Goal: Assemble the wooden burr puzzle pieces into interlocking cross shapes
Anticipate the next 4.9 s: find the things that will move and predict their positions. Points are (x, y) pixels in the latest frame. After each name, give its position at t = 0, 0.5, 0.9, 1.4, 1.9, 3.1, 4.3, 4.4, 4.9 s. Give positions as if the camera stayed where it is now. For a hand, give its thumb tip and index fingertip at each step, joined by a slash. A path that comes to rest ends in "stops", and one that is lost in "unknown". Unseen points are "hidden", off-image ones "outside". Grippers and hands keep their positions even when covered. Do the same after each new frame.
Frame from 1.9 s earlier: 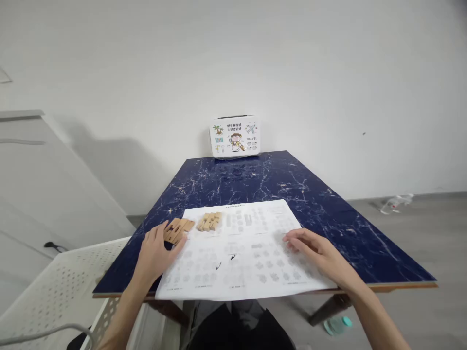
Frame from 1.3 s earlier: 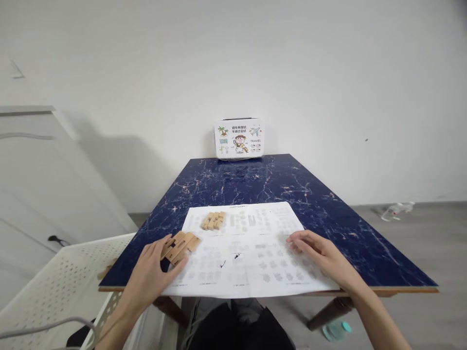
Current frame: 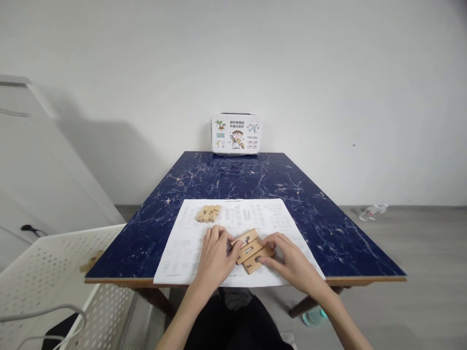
flat wooden slat with side notch: (246, 238) (236, 231) (231, 225) (231, 226) (234, 233) stops
flat wooden slat with center slot: (251, 250) (246, 247) (239, 250) (248, 232) (268, 228) (274, 217) (268, 221) stops
flat wooden slat with side notch: (258, 261) (257, 254) (252, 260) (264, 261) (264, 261) (267, 228) (263, 232) stops
left hand: (238, 242)/(234, 246) (230, 234)/(226, 241) (222, 230)/(222, 239) (222, 230)/(222, 239) (230, 237)/(227, 244) (267, 232)/(270, 239) (263, 234)/(265, 244) stops
right hand: (262, 257)/(263, 249) (262, 242)/(260, 235) (242, 255)/(243, 246) (250, 234)/(251, 236) (270, 232)/(269, 236) (280, 222)/(270, 223) (273, 230)/(262, 214) stops

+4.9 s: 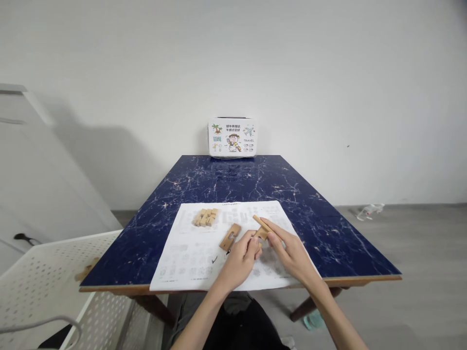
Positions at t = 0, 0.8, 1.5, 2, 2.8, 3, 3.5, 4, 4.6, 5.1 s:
flat wooden slat with side notch: (231, 237) (231, 237) (231, 237) (231, 237) (243, 238) (235, 248) (250, 248) (272, 249) (283, 257) (283, 253)
flat wooden slat with center slot: (265, 226) (261, 234) (262, 234) (222, 229) (214, 231) (217, 235) (228, 249) (246, 247) (255, 251) (265, 254)
flat wooden slat with side notch: (261, 233) (260, 235) (262, 238) (217, 234) (215, 241) (214, 241) hidden hidden hidden hidden
left hand: (260, 237)/(262, 248) (259, 235)/(259, 249) (260, 235)/(260, 249) (216, 234)/(222, 239) (213, 237)/(220, 241) (212, 236)/(216, 249) (235, 241)/(220, 254) (255, 238)/(236, 250) (263, 241)/(244, 253) (276, 245)/(258, 258)
right hand: (270, 235)/(260, 218) (264, 242)/(253, 225) (265, 242)/(254, 225) (239, 252)/(241, 219) (242, 251)/(248, 223) (237, 268)/(239, 227) (254, 272)/(239, 229) (280, 273)/(263, 226) (289, 279)/(271, 235) (290, 271)/(271, 235)

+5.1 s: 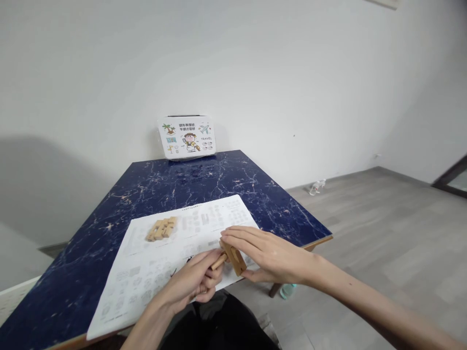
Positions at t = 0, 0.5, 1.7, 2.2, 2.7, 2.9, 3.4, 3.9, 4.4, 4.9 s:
flat wooden slat with side notch: (233, 257) (234, 257) (231, 245) (228, 247) (227, 248) (224, 251) (222, 253) (237, 218) (241, 204) (237, 201)
flat wooden slat with center slot: (219, 262) (219, 260) (220, 245) (218, 247) (218, 246) (216, 245) (217, 248) (234, 215) (238, 200) (238, 201)
flat wooden slat with side notch: hidden hidden (226, 252) (222, 255) (222, 254) (227, 243) (225, 244) (241, 214) (243, 201) (240, 200)
left hand: (227, 250)/(213, 268) (227, 250)/(213, 266) (220, 246)/(225, 250) (219, 248)/(224, 255) (217, 246)/(224, 249) (215, 247)/(214, 252) (213, 249)/(218, 258) (180, 248)/(179, 238) (150, 260)/(151, 263) (149, 262)/(151, 265)
right hand: (243, 272)/(220, 242) (242, 275)/(220, 243) (234, 268)/(227, 225) (233, 269)/(225, 228) (231, 270)/(222, 232) (227, 273)/(220, 231) (224, 276)/(218, 229) (237, 230)/(237, 206) (237, 201)/(243, 197) (250, 205)/(254, 197)

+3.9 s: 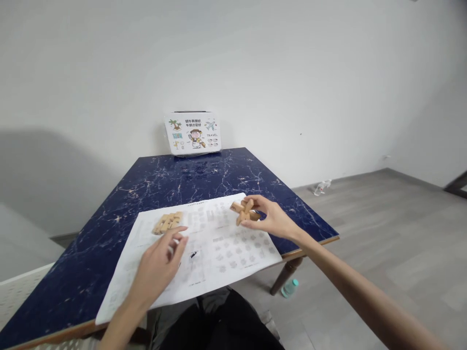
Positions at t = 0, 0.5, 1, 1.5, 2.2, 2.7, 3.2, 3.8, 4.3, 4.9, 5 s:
flat wooden slat with side notch: (244, 213) (247, 200) (243, 196) stops
flat wooden slat with center slot: (242, 210) (244, 196) stops
flat wooden slat with side notch: (248, 209) (249, 197) stops
small notched wooden block: (161, 225) (161, 225) (161, 225) hidden hidden (201, 239) (201, 241) (200, 244) (202, 238) (197, 239) (198, 240)
small notched wooden block: (168, 223) (168, 223) (168, 223) hidden hidden (209, 238) (211, 241) stops
small notched wooden block: (176, 221) (176, 221) (176, 221) (176, 221) (199, 230) (218, 237) (218, 238) (223, 238) (229, 230) stops
left hand: (187, 240)/(185, 231) (157, 251)/(158, 254) (157, 253)/(158, 256) (183, 227)/(171, 211) (216, 236)/(217, 221) (210, 254)/(205, 227) (212, 256)/(213, 222) (208, 257)/(208, 228) (208, 249)/(203, 222) (202, 247)/(198, 228) (201, 248)/(198, 229)
right hand: (243, 225)/(243, 202) (243, 197)/(248, 194) (255, 201)/(259, 194) (235, 233)/(234, 227) (236, 230)/(235, 225) (236, 230)/(235, 225) (233, 234)/(232, 227) (225, 251)/(223, 225) (230, 244)/(229, 218) stops

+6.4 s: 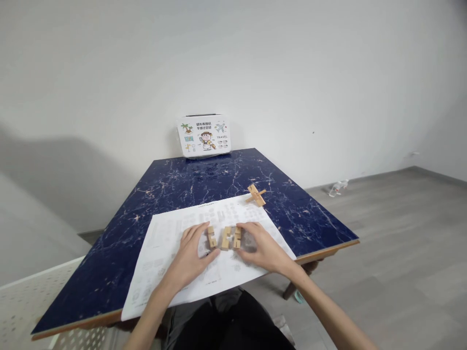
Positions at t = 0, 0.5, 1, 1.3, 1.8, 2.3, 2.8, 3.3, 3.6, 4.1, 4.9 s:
small notched wooden block: (212, 237) (212, 237) (212, 237) (212, 237) (218, 238) (228, 238) (262, 218) (261, 234) (236, 239) (231, 235) (225, 232)
small notched wooden block: (226, 238) (224, 232) (236, 231) (246, 225) (250, 229) stops
small notched wooden block: (238, 237) (238, 239) (238, 239) (238, 239) (238, 239) (238, 239) (238, 239) (231, 236) (229, 233) (232, 244) (227, 237)
left hand: (217, 249)/(212, 224) (230, 248)/(229, 219) (236, 244)/(231, 212) (221, 248)/(213, 218) (220, 249)/(215, 221) (230, 249)/(229, 224) (246, 256)/(242, 226) (240, 251)/(234, 224) (235, 249)/(230, 222) (237, 253)/(228, 220) (237, 247)/(220, 217)
right hand: (241, 251)/(235, 227) (240, 242)/(237, 224) (234, 244)/(233, 238) (247, 236)/(247, 233) (253, 235)/(254, 232) (234, 247)/(231, 237) (267, 224)/(261, 224) (256, 236)/(249, 234) (242, 244)/(237, 238) (238, 237)/(237, 238) (250, 232)/(252, 227)

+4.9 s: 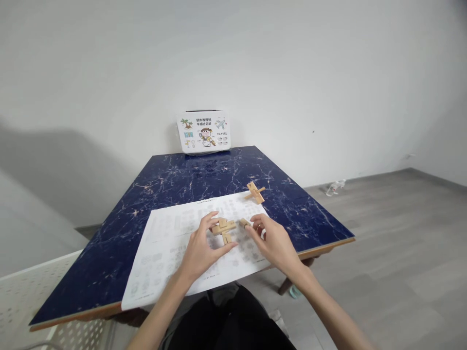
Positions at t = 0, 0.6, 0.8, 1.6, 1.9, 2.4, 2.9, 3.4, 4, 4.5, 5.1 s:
small notched wooden block: (247, 226) (245, 225) (249, 224) (232, 231) (231, 230) (231, 230) (230, 234) (229, 236) (244, 235) (235, 245) (237, 238)
left hand: (235, 243)/(219, 213) (233, 240)/(218, 213) (232, 239)/(217, 212) (232, 244)/(219, 214) (230, 240)/(217, 212) (231, 241)/(220, 216) (230, 240)/(220, 216) (231, 240)/(220, 216) (229, 241)/(218, 217) (235, 251)/(229, 223) (235, 250)/(225, 221)
right hand: (248, 228)/(250, 224) (250, 228)/(249, 227) (250, 227)/(246, 231) (234, 228)/(236, 242) (235, 226)/(234, 241) (236, 223)/(231, 234) (234, 223)/(229, 231) (231, 227)/(223, 239) (243, 223)/(244, 238) (239, 256)/(233, 229) (233, 242)/(239, 243)

